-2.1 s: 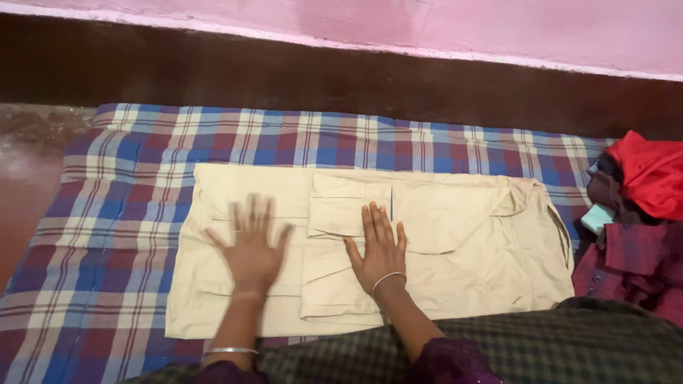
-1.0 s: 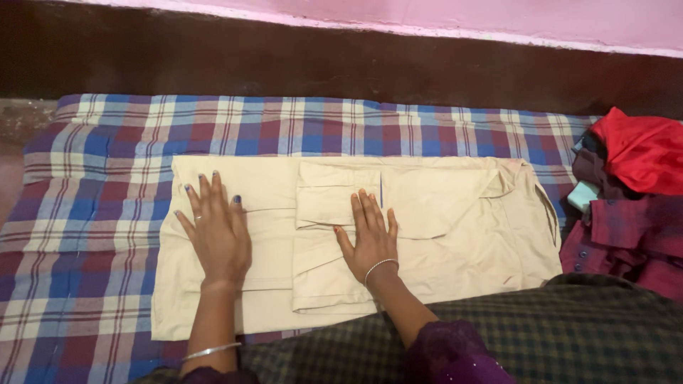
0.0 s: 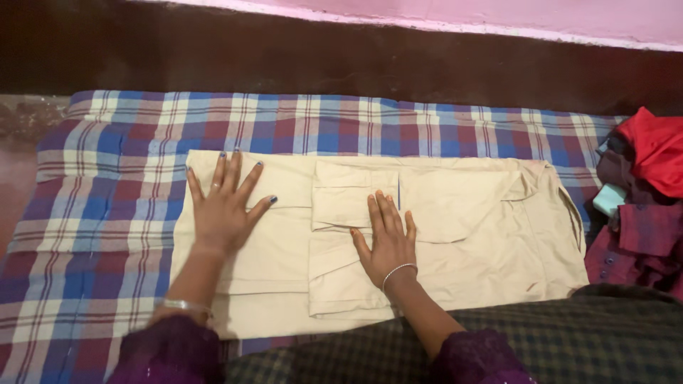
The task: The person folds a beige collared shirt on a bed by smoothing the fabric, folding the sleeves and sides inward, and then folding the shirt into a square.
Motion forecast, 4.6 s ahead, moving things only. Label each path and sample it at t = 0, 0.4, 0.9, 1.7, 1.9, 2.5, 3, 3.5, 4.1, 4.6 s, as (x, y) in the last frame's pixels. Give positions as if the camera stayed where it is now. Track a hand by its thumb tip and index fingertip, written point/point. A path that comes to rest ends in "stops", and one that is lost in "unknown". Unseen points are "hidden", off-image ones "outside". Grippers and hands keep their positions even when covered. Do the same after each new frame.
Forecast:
left hand: (277, 201)/(264, 163) (285, 208)/(273, 173) (254, 185)/(238, 153) (332, 208)/(317, 166) (365, 226)/(350, 182) (352, 217)/(348, 185) (347, 216)/(344, 183) (342, 215)/(339, 182) stops
right hand: (354, 230)/(373, 195) (354, 231)/(372, 194) (351, 230)/(370, 193) (351, 230)/(370, 193) (353, 232)/(369, 192) (360, 226)/(380, 188) (415, 208)/(443, 174) (448, 192)/(476, 165) (451, 199)/(473, 168) (450, 204)/(475, 170)

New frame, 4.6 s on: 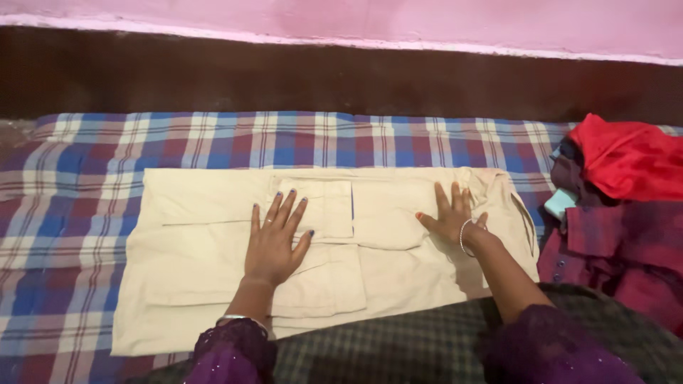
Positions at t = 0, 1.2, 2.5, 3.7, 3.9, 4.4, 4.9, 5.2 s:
beige collared shirt: (329, 250) (328, 195) (331, 213) (331, 211) (332, 211) (338, 208) stops
left hand: (307, 232)/(303, 198) (214, 126)/(211, 110) (301, 215)/(291, 181) (223, 228)/(209, 197) (200, 220)/(176, 194) (166, 203)/(148, 207) (176, 192)/(177, 191) (181, 178)/(177, 185)
right hand: (416, 216)/(439, 183) (470, 129)/(489, 111) (359, 217)/(390, 182) (317, 220)/(342, 184) stops

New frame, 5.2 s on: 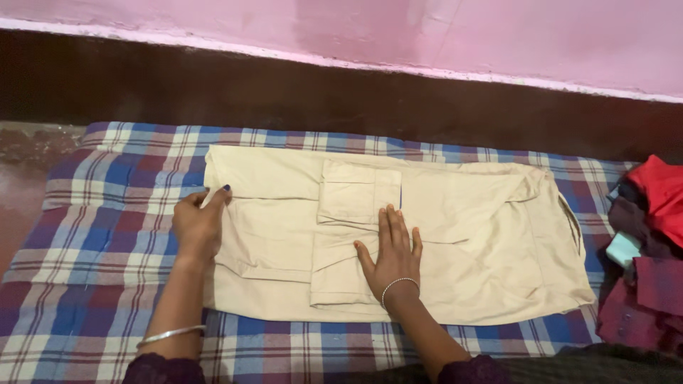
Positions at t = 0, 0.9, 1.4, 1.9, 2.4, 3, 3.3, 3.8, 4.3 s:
beige collared shirt: (391, 238) (399, 252) (374, 267) (411, 271) (416, 267) (411, 261) (413, 262) stops
left hand: (226, 193)/(220, 198) (228, 217)/(226, 213) (223, 205)/(216, 198) (414, 201)/(403, 193) (377, 229)/(367, 208) (361, 278)/(344, 241) (362, 280)/(343, 241) (361, 280)/(342, 241) (309, 248)/(283, 226)
right hand: (357, 243)/(384, 209) (327, 254)/(343, 210) (284, 293)/(296, 249) (459, 235)/(399, 242) (418, 251)/(412, 256) (438, 261)/(447, 233) (441, 255)/(450, 233) (394, 275)/(426, 243) (389, 283)/(415, 245)

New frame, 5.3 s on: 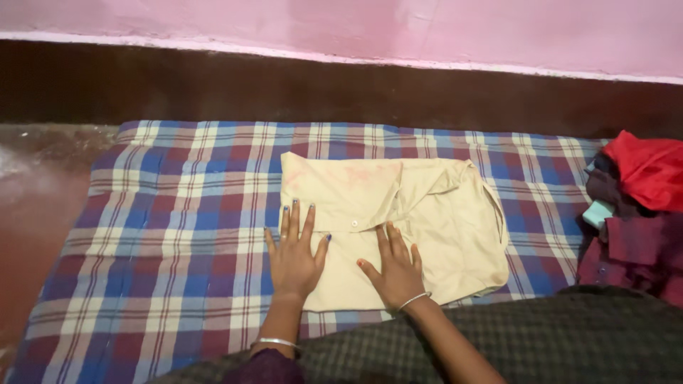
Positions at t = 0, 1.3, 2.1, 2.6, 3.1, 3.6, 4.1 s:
right hand: (362, 263)/(383, 225) (405, 169)/(414, 154) (407, 164)/(413, 158) (355, 233)/(383, 196) (373, 235)/(404, 202) (371, 238)/(401, 206) (356, 238)/(380, 200)

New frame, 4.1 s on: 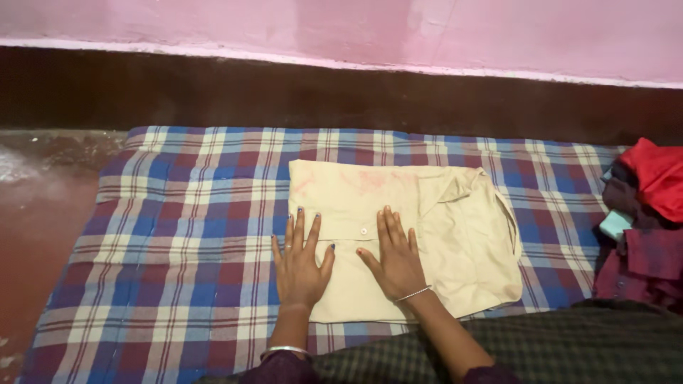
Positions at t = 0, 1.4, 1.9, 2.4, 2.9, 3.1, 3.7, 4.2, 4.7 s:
beige collared shirt: (401, 241) (401, 241) (401, 241) (401, 241) (401, 241) (399, 238) (399, 241) (379, 234) (333, 231)
left hand: (332, 248)/(319, 216) (328, 247)/(316, 214) (329, 247)/(317, 215) (329, 247)/(317, 214) (325, 240)/(298, 208) (299, 230)/(275, 219) (305, 221)/(303, 221) (298, 202)/(308, 206) (289, 172)/(294, 180)
right hand: (363, 248)/(387, 210) (366, 244)/(391, 208) (395, 243)/(424, 210) (377, 258)/(405, 221) (376, 260)/(401, 224) (375, 261)/(400, 226) (376, 263)/(402, 228) (354, 260)/(381, 229) (339, 241)/(340, 227)

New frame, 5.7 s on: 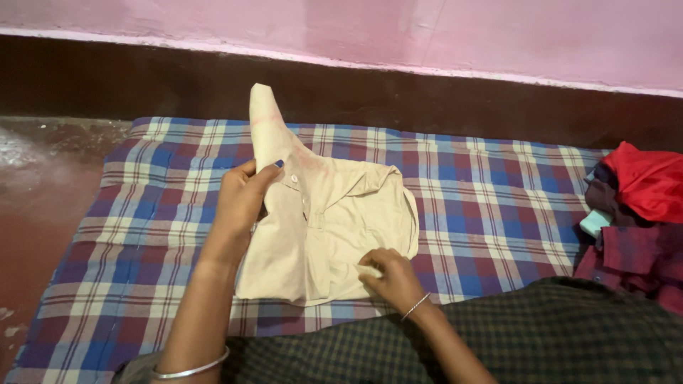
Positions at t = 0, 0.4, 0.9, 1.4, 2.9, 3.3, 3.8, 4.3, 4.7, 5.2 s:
beige collared shirt: (318, 224) (337, 222) (356, 220) (357, 227) (366, 229) (372, 229) (367, 228) stops
left hand: (278, 170)/(289, 172) (320, 167)/(320, 159) (414, 204)/(386, 181) (421, 224)/(391, 193) (363, 257)/(337, 209) (360, 274)/(339, 222) (360, 274)/(334, 217) (358, 268)/(333, 216) (357, 267)/(333, 216) (356, 262)/(328, 213)
right hand: (360, 280)/(363, 268) (411, 243)/(404, 245) (430, 224)/(418, 245) (432, 221)/(418, 245) (404, 211)/(408, 217) (416, 211)/(407, 213) (389, 220)/(418, 189) (375, 233)/(398, 202) (363, 242)/(388, 211) (364, 246)/(384, 214)

